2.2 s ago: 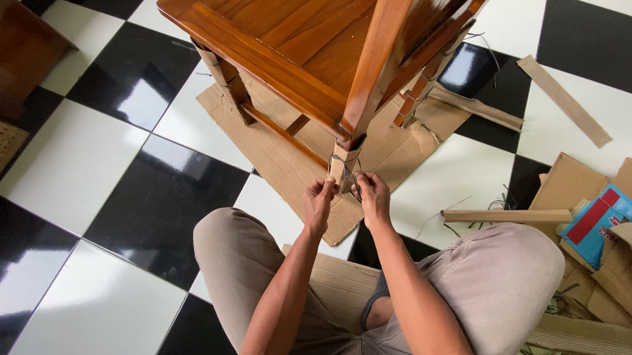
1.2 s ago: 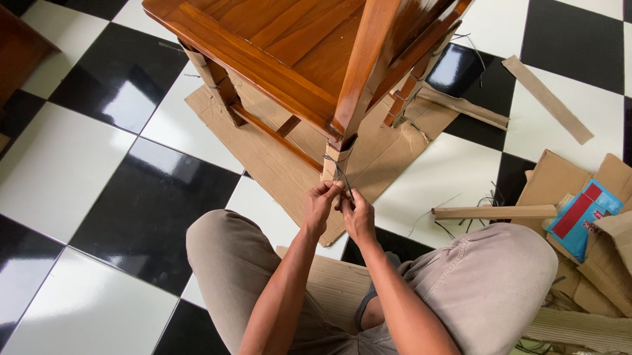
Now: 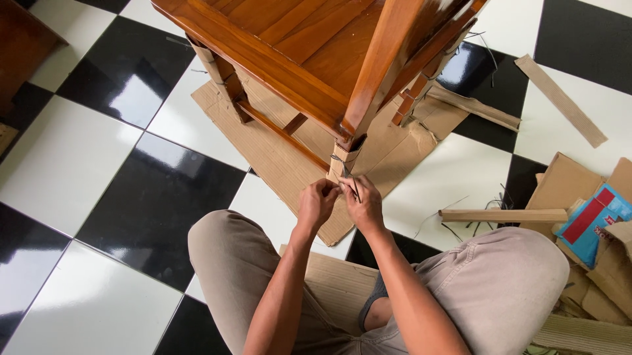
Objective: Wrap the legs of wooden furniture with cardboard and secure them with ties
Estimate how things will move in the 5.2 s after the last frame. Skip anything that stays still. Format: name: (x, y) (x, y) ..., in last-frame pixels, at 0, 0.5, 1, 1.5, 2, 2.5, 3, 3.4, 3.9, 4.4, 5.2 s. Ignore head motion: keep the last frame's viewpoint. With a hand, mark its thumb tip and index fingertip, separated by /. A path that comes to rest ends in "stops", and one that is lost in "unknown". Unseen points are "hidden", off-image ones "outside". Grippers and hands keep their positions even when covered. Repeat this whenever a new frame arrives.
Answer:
left hand: (338, 193)/(339, 190) (332, 176)/(339, 180) (339, 182)/(338, 180) (340, 191)/(340, 182) (332, 176)/(330, 179) (329, 169)/(327, 171) (329, 175)/(328, 177) (337, 179)/(334, 181) (346, 186)/(342, 188) (344, 193)/(343, 192) (341, 193)/(342, 187)
right hand: (343, 184)/(338, 181) (343, 182)/(343, 183) (344, 183)/(346, 180) (346, 186)/(343, 183) (353, 182)/(355, 181) (356, 174)/(358, 176) (353, 184)/(355, 185) (347, 187)/(348, 191) (343, 192)/(340, 195) (343, 181)/(343, 186) (348, 182)/(343, 178)

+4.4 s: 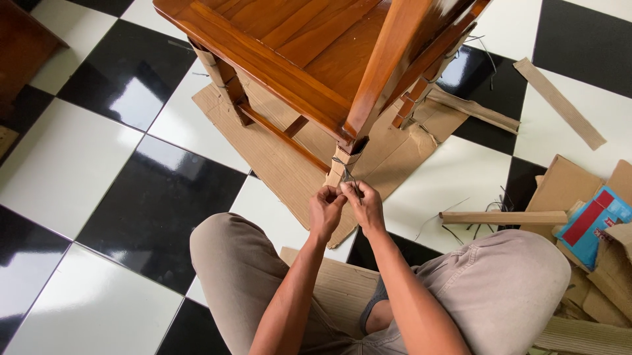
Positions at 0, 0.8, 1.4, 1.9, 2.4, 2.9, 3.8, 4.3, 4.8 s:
left hand: (344, 197)/(343, 196) (341, 197)/(343, 191) (343, 180)/(344, 185) (342, 180)/(346, 184) (343, 182)/(347, 184) (344, 185)/(344, 184) (344, 182)/(345, 180) (337, 178)/(340, 175) (320, 175)/(321, 174)
right hand: (343, 185)/(343, 190) (349, 186)/(343, 182) (349, 184)/(347, 183) (351, 183)/(353, 182) (352, 184)/(349, 182) (350, 185)/(350, 182) (354, 186)/(354, 183) (358, 185)/(360, 184) (364, 186)/(364, 186)

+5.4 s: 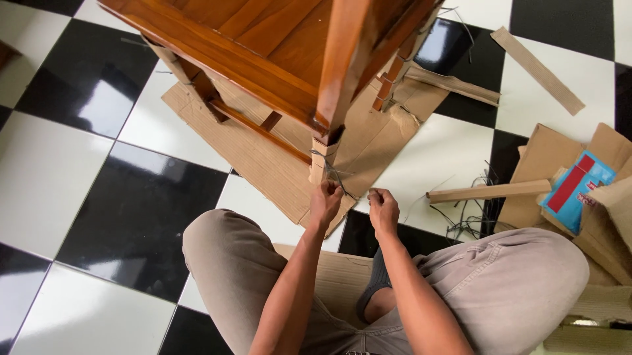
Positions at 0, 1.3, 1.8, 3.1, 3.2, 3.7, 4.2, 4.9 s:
thin black tie: hidden (456, 239) (398, 201) (386, 184) (372, 171) (331, 160) (330, 172) (317, 181)
left hand: (343, 189)/(341, 189) (388, 221)/(384, 219) (395, 218)/(395, 205) (309, 170)/(306, 168) (301, 160)/(298, 155) (311, 163)/(316, 153) (313, 178)/(314, 179) (315, 179)/(314, 180)
right hand: (373, 192)/(370, 192) (443, 245)/(451, 242) (401, 211)/(399, 201) (385, 179)/(385, 185) (374, 167)/(373, 172) (339, 156)/(336, 156) (344, 170)/(346, 176) (320, 194)/(319, 190)

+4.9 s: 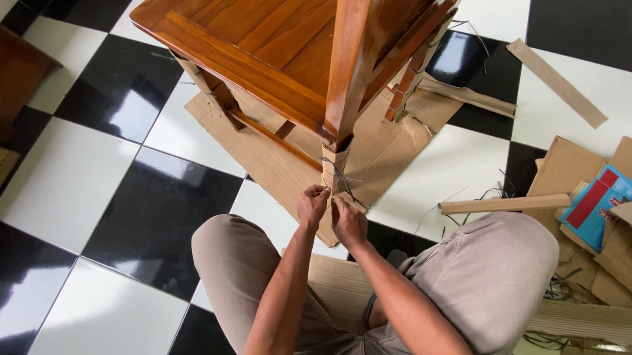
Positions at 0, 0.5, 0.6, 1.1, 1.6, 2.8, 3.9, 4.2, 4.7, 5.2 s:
left hand: (329, 191)/(328, 192) (338, 200)/(338, 199) (338, 200)/(337, 199) (340, 203)/(338, 200) (340, 208)/(341, 203) (328, 188)/(331, 193) (335, 203)/(335, 198) (331, 200)/(330, 198) (328, 195)/(326, 199) (326, 185)/(329, 184)
right hand: (334, 206)/(332, 203) (334, 213)/(335, 214) (331, 215)/(333, 216) (346, 196)/(345, 191) (338, 192)/(333, 187) (337, 197)/(336, 196) (342, 202)/(336, 197) (347, 196)/(347, 194) (358, 187)/(364, 189) (365, 180)/(366, 183)

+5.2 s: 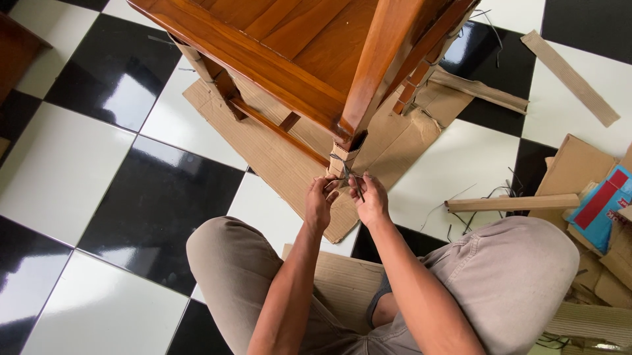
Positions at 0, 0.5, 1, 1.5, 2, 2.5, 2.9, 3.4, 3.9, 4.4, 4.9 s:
left hand: (325, 179)/(328, 178) (324, 180)/(323, 187) (315, 175)/(316, 180) (310, 178)/(313, 181) (335, 193)/(340, 201) (342, 204)/(341, 209) (334, 194)/(334, 188) (331, 195)/(333, 189) (332, 198)/(335, 195) (318, 185)/(329, 186) (334, 191)/(336, 191)
right hand: (365, 173)/(366, 177) (353, 175)/(353, 187) (363, 163)/(362, 172) (348, 184)/(347, 191) (335, 184)/(336, 187) (335, 189)/(335, 186) (338, 190)/(335, 188) (334, 194)/(331, 190) (340, 192)/(331, 188) (337, 192)/(334, 190) (340, 191)/(337, 189)

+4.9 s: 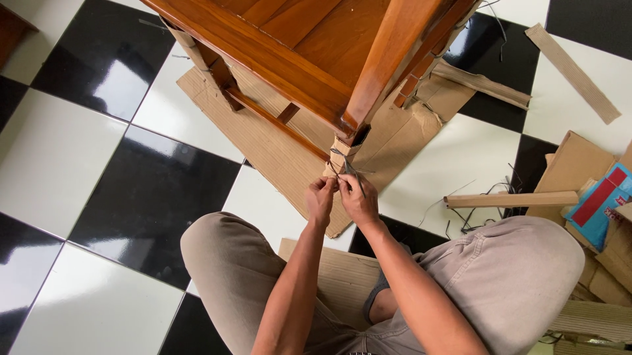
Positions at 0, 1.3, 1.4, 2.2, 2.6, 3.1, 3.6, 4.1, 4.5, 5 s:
thin black tie: hidden hidden hidden hidden hidden hidden hidden (492, 233) (475, 223) (410, 195)
left hand: (335, 179)/(337, 180) (336, 183)/(336, 178) (336, 183)/(336, 178) (329, 176)/(331, 173) (327, 172)/(328, 169) (352, 188)/(354, 188) (398, 206)/(396, 206) (404, 212)/(402, 211) (405, 211)/(404, 210) (409, 205)/(408, 203)
right hand: (341, 180)/(339, 177) (343, 183)/(337, 179) (343, 183)/(337, 179) (354, 183)/(357, 184) (362, 187)/(367, 191) (383, 204)/(386, 208) (430, 222)/(434, 223) (474, 240)/(479, 239) (452, 232)/(459, 227) (417, 195)/(410, 192)

